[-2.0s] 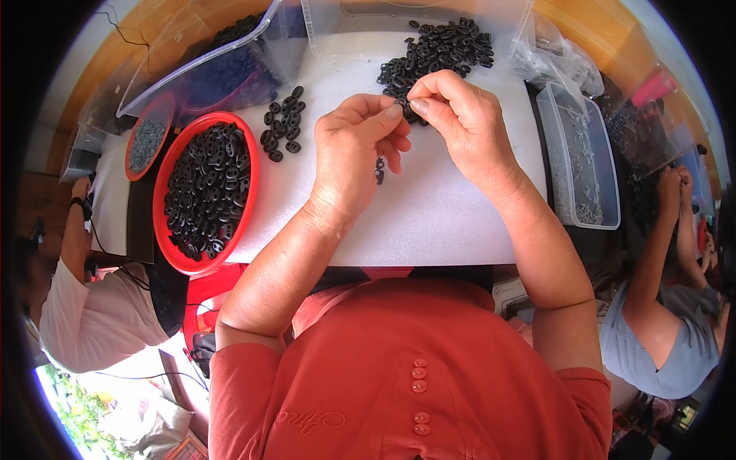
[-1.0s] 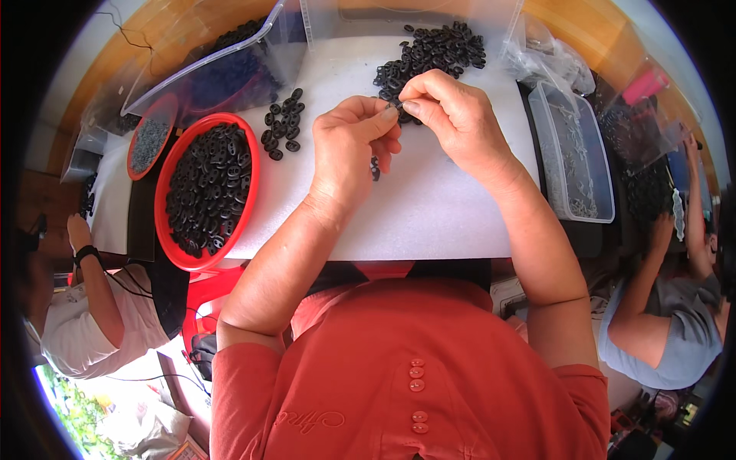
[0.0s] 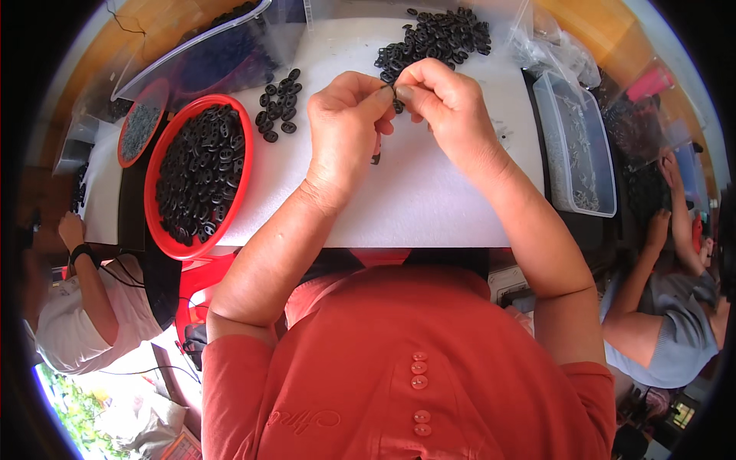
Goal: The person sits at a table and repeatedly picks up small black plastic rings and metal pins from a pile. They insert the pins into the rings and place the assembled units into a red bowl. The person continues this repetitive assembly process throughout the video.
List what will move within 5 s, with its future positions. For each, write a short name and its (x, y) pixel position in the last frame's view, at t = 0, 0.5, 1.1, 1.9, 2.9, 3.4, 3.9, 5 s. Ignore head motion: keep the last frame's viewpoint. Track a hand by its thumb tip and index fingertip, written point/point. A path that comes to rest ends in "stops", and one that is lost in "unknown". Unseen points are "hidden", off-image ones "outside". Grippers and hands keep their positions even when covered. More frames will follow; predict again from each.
black oval plastic ring: (398, 106) (397, 107) (410, 116) (415, 79) (411, 97) (412, 104) (412, 104) hidden
small black plastic clip: (390, 87) (358, 70) (369, 72) (395, 85) hidden hidden hidden hidden
left hand: (386, 88)/(386, 94) (349, 70)/(355, 75) (362, 73)/(368, 79) (393, 87)/(396, 93) (416, 112)/(408, 84) (426, 122)/(413, 93) (426, 122)/(410, 92) (276, 123)/(277, 106)
right hand: (403, 90)/(407, 89) (410, 106)/(410, 103) (414, 117)/(414, 109) (423, 79)/(416, 71) (423, 88)/(420, 96) (420, 94)/(424, 113) (423, 91)/(421, 108) (474, 40)/(468, 51)

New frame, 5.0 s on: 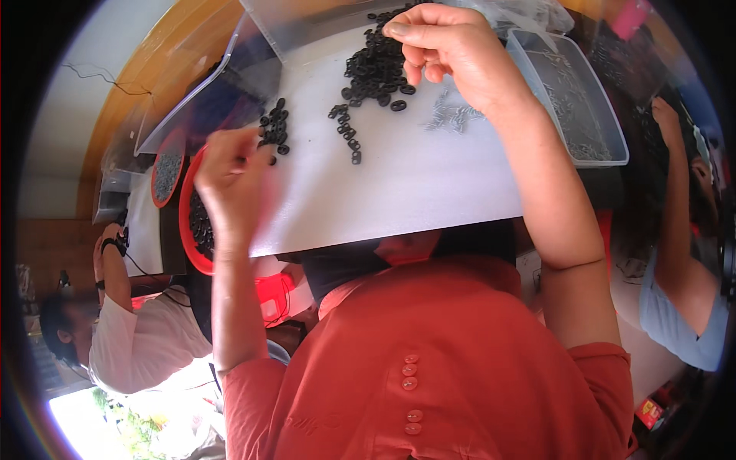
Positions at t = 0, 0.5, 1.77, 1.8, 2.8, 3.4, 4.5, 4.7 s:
small black plastic clip: (357, 158) (357, 158) (357, 158) (354, 156) (363, 130) (366, 83) (354, 91) (354, 92)
left hand: (267, 149)/(263, 135) (408, 126)/(409, 122) (351, 166)/(348, 159) (349, 166)/(348, 159) (357, 139)/(354, 137) (365, 90)/(369, 89) (355, 95)/(358, 90) (357, 97)/(359, 92)
right hand: (399, 26)/(400, 38) (397, 30)/(400, 42) (372, 79)/(381, 80) (373, 81)/(382, 82) (361, 101)/(372, 98) (368, 74)/(374, 77) (363, 81)/(364, 85) (364, 82)/(365, 86)

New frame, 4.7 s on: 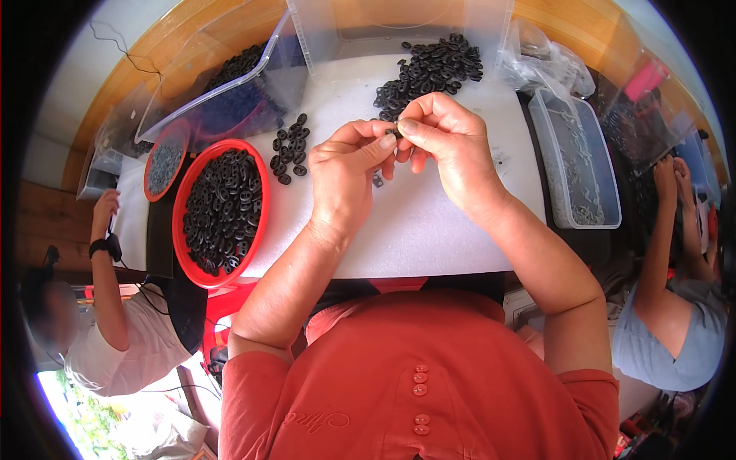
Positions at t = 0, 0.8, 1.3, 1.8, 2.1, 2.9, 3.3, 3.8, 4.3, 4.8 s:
black oval plastic ring: (424, 148) (424, 148) (424, 148) (424, 148) (424, 148) (424, 148) (424, 148) (424, 148) (422, 150) (423, 118)
small black plastic clip: (394, 131) (393, 131) (389, 130) (391, 134) (394, 135) (390, 133) (395, 140) (358, 121) (363, 122) (378, 127)
left hand: (392, 134)/(393, 129) (389, 136)/(389, 132) (382, 133)/(385, 133) (381, 132)/(385, 132) (384, 135)/(387, 135) (379, 132)/(383, 137) (387, 138)/(389, 143) (354, 123)/(360, 128) (357, 122)/(363, 129) (379, 130)/(383, 137)
right hand: (405, 122)/(404, 125) (406, 120)/(403, 123) (400, 125)/(402, 127) (405, 126)/(414, 125) (406, 130)/(413, 130) (404, 126)/(402, 120) (406, 133)/(410, 130) (434, 115)/(439, 115) (432, 147)/(433, 142) (433, 114)/(427, 110)

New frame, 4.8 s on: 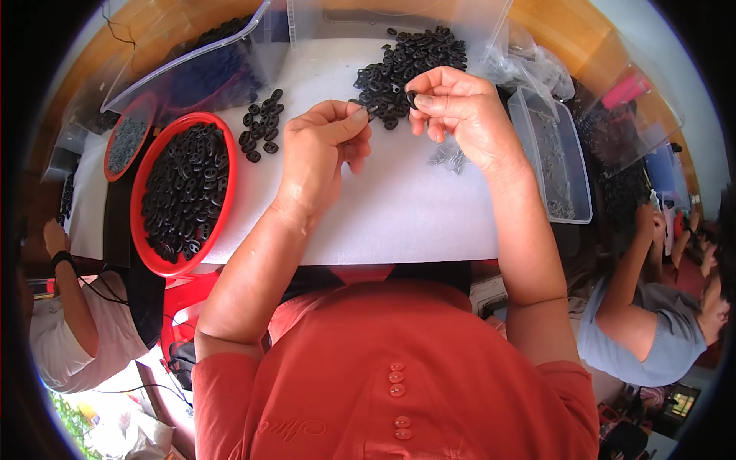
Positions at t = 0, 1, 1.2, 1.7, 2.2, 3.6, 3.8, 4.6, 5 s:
black oval plastic ring: (412, 100) (382, 108) (380, 112) (384, 118) (380, 117) (386, 126) (377, 133) hidden hidden
left hand: (362, 110)/(365, 117) (372, 116)/(373, 116) (377, 123)/(372, 108) (386, 134)/(379, 108) (386, 136)/(378, 105) (397, 143)/(381, 121) (398, 144)/(384, 128) (315, 152)/(317, 140) (417, 160)/(419, 156)
right hand: (420, 98)/(413, 94) (392, 109)/(386, 102) (392, 112)/(386, 105) (394, 110)/(393, 122) (390, 111)/(390, 124) (396, 117)/(394, 134) (390, 118)/(389, 139) (446, 72)/(447, 81) (442, 73)/(445, 79)

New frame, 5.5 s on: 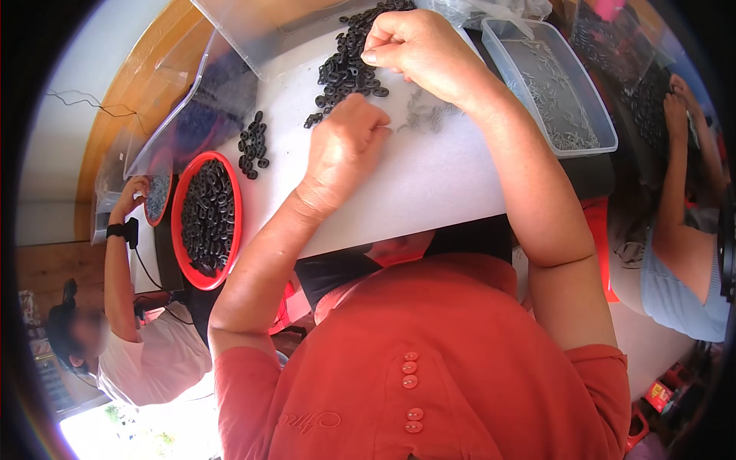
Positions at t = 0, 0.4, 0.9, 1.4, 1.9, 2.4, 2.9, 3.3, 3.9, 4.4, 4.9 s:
small black plastic clip: (330, 154) (330, 154) (330, 154) (329, 154) (332, 143) (337, 133) (336, 92) (335, 95) (332, 99) (325, 100) (320, 98)
left hand: (382, 129)/(379, 123) (380, 119)/(378, 115) (331, 83)/(347, 92) (326, 158)/(322, 149) (327, 149)/(323, 148) (332, 132)/(331, 130) (337, 96)/(344, 97) (335, 100)/(342, 99) (332, 101)/(338, 104) (329, 104)/(330, 105) (313, 93)/(338, 100)
right hand: (369, 54)/(379, 57) (368, 57)/(376, 60) (344, 79)/(339, 80) (351, 84)/(355, 86) (350, 89)/(361, 94) (352, 93)/(362, 98) (343, 79)/(344, 83) (344, 85)/(344, 88) (346, 91)/(348, 92) (342, 94)/(344, 95) (343, 89)/(342, 85)

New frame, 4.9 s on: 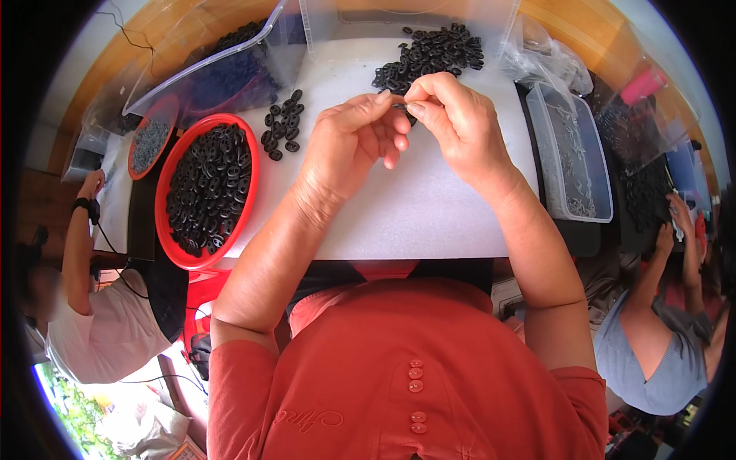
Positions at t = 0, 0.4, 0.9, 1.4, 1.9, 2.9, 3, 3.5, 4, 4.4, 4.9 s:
black oval plastic ring: hidden hidden hidden hidden hidden hidden hidden (414, 133) (411, 137) (395, 146) (394, 148)
small black plastic clip: (399, 105) (400, 107) (403, 112) (397, 119) (371, 100) (360, 97) stops
left hand: (383, 95)/(402, 110) (388, 102)/(396, 113) (394, 109)/(396, 116) (391, 113)/(392, 121) (365, 98)/(369, 105) (352, 92)/(360, 99) stops
right hand: (417, 103)/(419, 100) (414, 106)/(421, 103) (412, 110)/(419, 106) (405, 116)/(415, 113) (416, 93)/(416, 89) (406, 137)/(407, 129) (408, 134)/(406, 124) (424, 123)/(428, 120) (420, 132)/(413, 129) (422, 118)/(417, 116) (406, 147)/(399, 144)

